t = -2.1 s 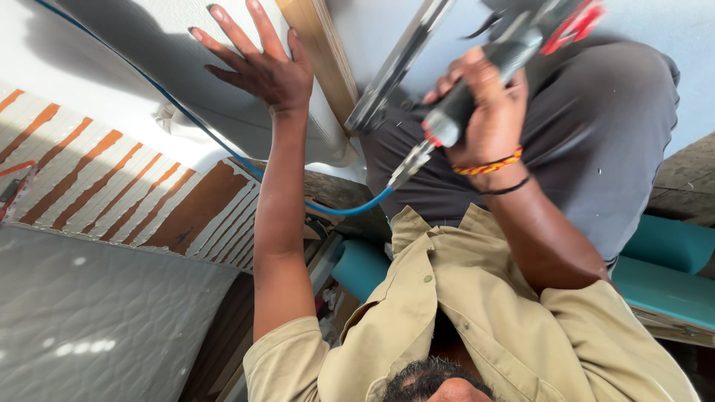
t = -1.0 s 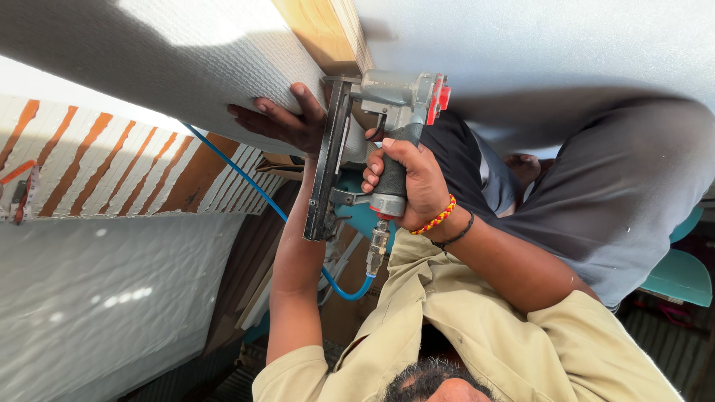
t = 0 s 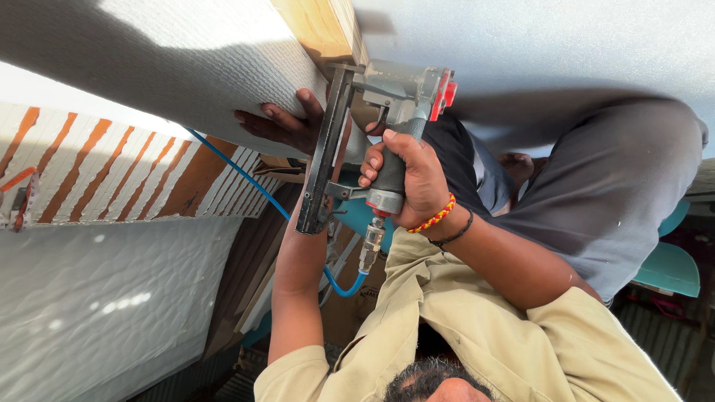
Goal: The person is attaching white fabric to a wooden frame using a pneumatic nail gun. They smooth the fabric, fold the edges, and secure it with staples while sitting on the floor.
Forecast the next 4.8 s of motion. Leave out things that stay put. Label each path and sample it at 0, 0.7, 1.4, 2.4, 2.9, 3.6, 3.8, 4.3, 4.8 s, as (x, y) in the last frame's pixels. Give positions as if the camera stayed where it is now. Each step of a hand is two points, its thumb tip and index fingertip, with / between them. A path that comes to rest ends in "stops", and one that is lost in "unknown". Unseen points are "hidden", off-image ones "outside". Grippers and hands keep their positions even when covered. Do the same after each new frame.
grey and red pneumatic staple gun: (385, 123) (417, 154) outside (609, 203) stops
white textured upholstery fabric: (190, 67) (203, 94) (232, 126) (238, 113) (270, 122) (268, 113) (311, 118) (290, 70) outside
blue air hose: (266, 197) (266, 220) (379, 189) (372, 206) stops
left hand: (334, 93)/(302, 98) (331, 88)/(299, 102) (317, 130)/(268, 134) (302, 168)/(309, 138) (289, 183)/(284, 171) (280, 168)/(260, 172) (308, 173)/(310, 162) (330, 158)/(344, 150) (293, 154)/(308, 149)
right hand: (389, 133)/(371, 131) (425, 151)/(414, 141) outside (409, 172)/(413, 160) (380, 147)/(386, 138) (413, 110)/(423, 104) (389, 161)/(397, 155) (346, 192)/(336, 193) (48, 82)/outside

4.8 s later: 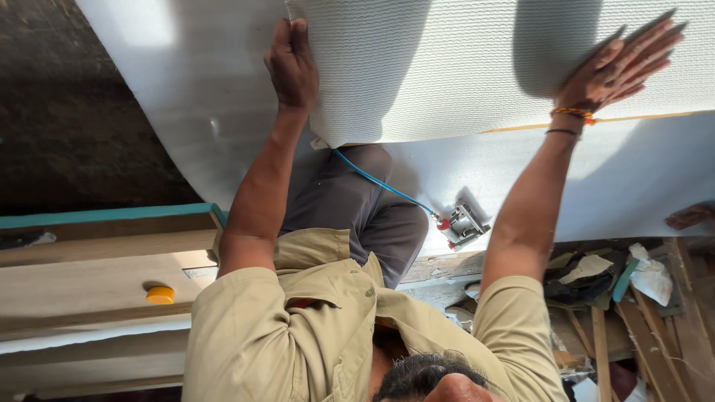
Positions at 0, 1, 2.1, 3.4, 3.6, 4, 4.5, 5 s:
white textured upholstery fabric: (480, 61) (488, 57) (487, 37) (494, 37) (497, 36) (500, 33) (504, 33) (494, 83)
right hand: (623, 39)/(679, 16) (345, 72)/(366, 29) outside outside outside outside outside (442, 82)/(457, 55)

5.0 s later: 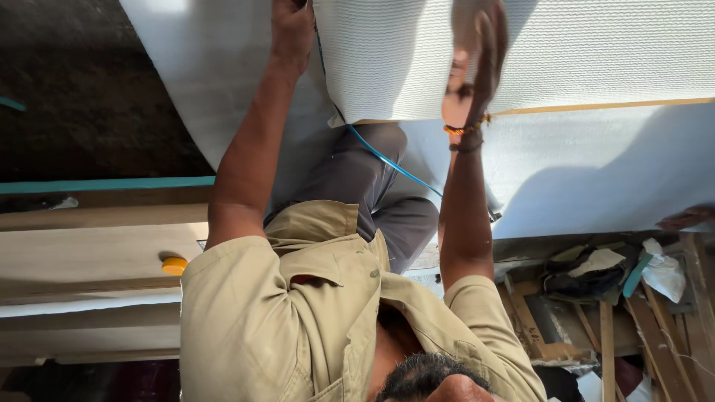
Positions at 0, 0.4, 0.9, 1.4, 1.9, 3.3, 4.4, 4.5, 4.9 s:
white textured upholstery fabric: (514, 56) (474, 75) (369, 59) outside outside outside outside outside outside
left hand: outside (347, 119)/(328, 89) (313, 136)/(308, 119) (298, 105)/(293, 91) (399, 33)/(390, 2) outside (450, 62)/(479, 46) (441, 61)/(481, 47) (435, 43)/(484, 42)
right hand: (461, 50)/(478, 21) (468, 106)/(507, 97) (424, 142)/(424, 133) (426, 76)/(423, 67) (415, 62)/(410, 61) (419, 74)/(429, 78) (436, 79)/(446, 71) (441, 111)/(450, 102) unknown

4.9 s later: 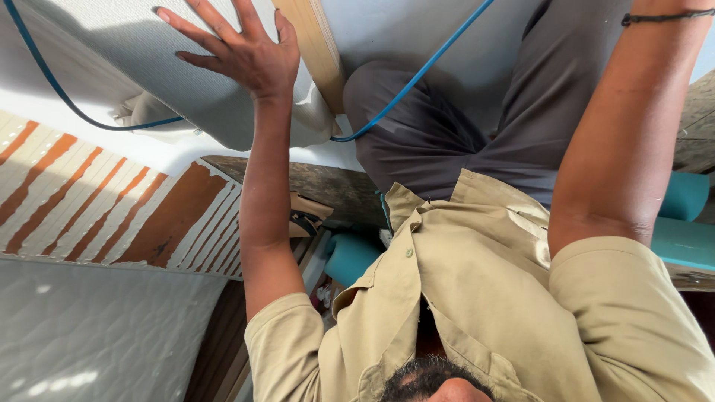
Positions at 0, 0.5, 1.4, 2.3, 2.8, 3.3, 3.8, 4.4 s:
grey and red pneumatic staple gun: hidden hidden (334, 20) (369, 58) (346, 51) (373, 73) (443, 96) (413, 94)
white textured upholstery fabric: (190, 73) (193, 75) (150, 10) (189, 52) (187, 52) (198, 61) (222, 91) (219, 95)
blue air hose: (385, 111) (367, 142) (308, 241) (341, 264) (332, 253) (344, 271) (385, 277) (367, 275)
left hand: (274, 11)/outside (276, 13)/outside outside (297, 59)/(269, 37) (300, 38)/(274, 29) (301, 41)/(269, 31) (291, 68)/(251, 46) (290, 84)/(261, 61)

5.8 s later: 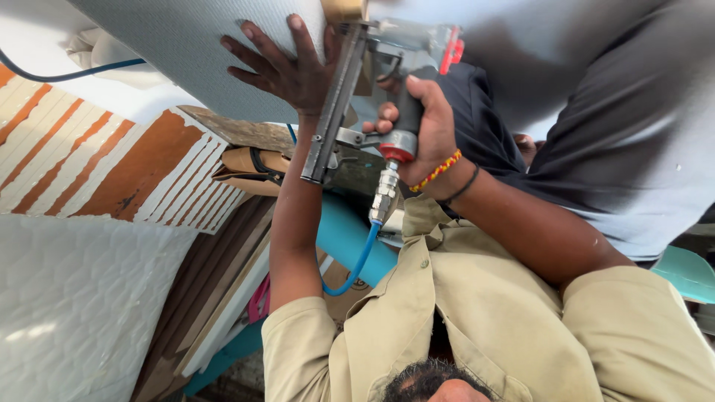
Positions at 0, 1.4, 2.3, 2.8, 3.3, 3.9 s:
grey and red pneumatic staple gun: (389, 78) (473, 241) (492, 321) (518, 58) (481, 62) (341, 263)
white textured upholstery fabric: (207, 50) outside stops
blue air hose: (341, 290) (297, 236) (356, 201) (340, 100) (343, 132) (294, 230)
strip of staples: hidden (169, 252) hidden hidden hidden (273, 290)
left hand: (326, 18)/(292, 25) (425, 255)/(471, 242) (408, 224)/(396, 192) (179, 65)/(187, 61) (172, 66)/(178, 65) (313, 258)/(296, 244)
right hand: (410, 77)/(386, 80) (527, 247)/(488, 256) (560, 319)/(551, 311) (571, 119)/(562, 84) (506, 125)/(499, 92) (386, 287)/(357, 279)

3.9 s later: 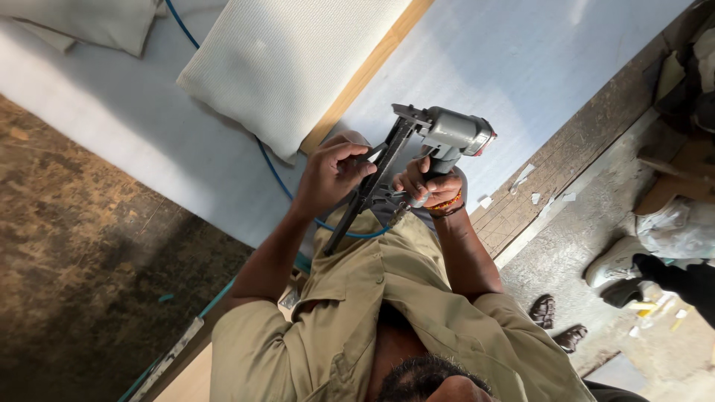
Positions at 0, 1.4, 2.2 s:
grey and red pneumatic staple gun: (425, 151) (427, 159) (407, 176)
white textured upholstery fabric: (285, 61) (285, 61) (202, 68)
blue air hose: (285, 190) (359, 276) (329, 205)
left hand: (375, 168)/(367, 151) (319, 142)/(344, 143) outside
right hand: (433, 186)/(427, 168) (430, 187)/(427, 178) (405, 184)/(403, 188)

